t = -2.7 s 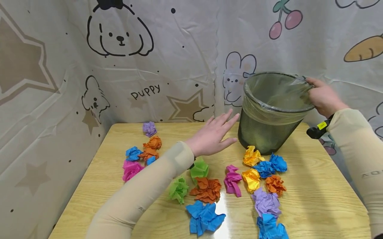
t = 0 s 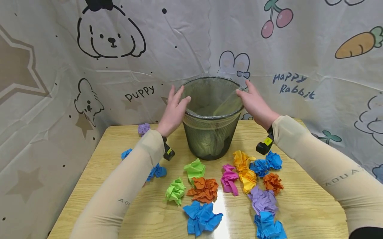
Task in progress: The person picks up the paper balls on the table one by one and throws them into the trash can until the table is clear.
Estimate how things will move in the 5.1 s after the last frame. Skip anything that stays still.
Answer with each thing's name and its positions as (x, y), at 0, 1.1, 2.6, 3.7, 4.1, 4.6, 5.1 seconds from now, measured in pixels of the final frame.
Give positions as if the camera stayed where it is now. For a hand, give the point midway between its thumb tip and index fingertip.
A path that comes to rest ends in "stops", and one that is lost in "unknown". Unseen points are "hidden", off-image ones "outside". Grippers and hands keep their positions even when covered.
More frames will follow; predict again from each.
dark translucent trash can with liner: (211, 118) (201, 117) stops
blue crumpled paper ball: (274, 161) (274, 161) (274, 161) (270, 161) (271, 162) (272, 154) (267, 119)
left hand: (183, 91) (170, 89) (170, 89) unknown
right hand: (236, 86) (223, 89) (250, 135) (260, 161) (259, 162) (261, 154) (254, 119)

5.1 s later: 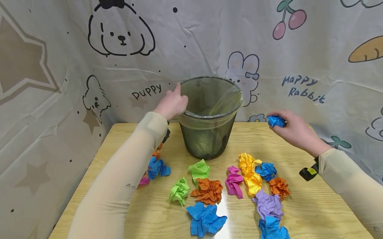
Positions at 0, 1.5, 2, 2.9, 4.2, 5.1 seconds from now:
blue crumpled paper ball: (276, 121) (219, 92) (212, 97) (202, 133) stops
right hand: (262, 122) (211, 94) (205, 95) (207, 93) (246, 100) (256, 142)

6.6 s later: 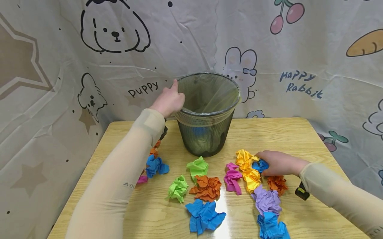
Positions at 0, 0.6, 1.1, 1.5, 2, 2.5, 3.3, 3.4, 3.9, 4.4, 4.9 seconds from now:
blue crumpled paper ball: (260, 165) (259, 164) (265, 155) (269, 146) (272, 132) (273, 114) (262, 88) (259, 86) (234, 82) (218, 86) (210, 91)
right hand: (251, 164) (252, 163) (256, 155) (259, 147) (261, 135) (263, 116) (254, 91) (250, 89) (228, 85) (212, 89) (204, 94)

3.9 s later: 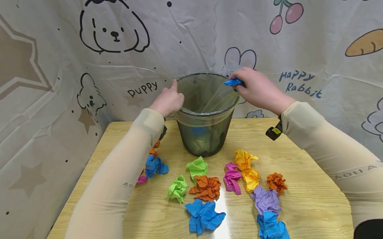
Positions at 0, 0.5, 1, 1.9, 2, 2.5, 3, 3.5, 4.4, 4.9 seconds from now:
blue crumpled paper ball: (233, 82) (217, 86) (210, 91) (211, 138) stops
right hand: (227, 85) (211, 89) (203, 94) (198, 91) (199, 90) (216, 78) unknown

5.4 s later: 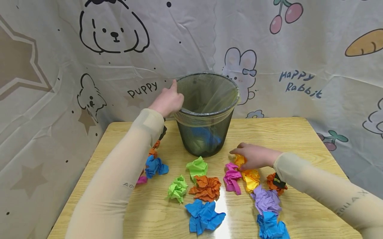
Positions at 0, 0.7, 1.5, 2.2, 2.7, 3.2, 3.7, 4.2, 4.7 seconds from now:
yellow crumpled paper ball: (240, 161) (241, 160) (248, 149) (261, 131) (266, 120) (271, 107) (269, 94) (252, 82) (226, 82)
right hand: (229, 160) (232, 162) (238, 151) (249, 133) (253, 121) (258, 109) (256, 96) (239, 85) (215, 85)

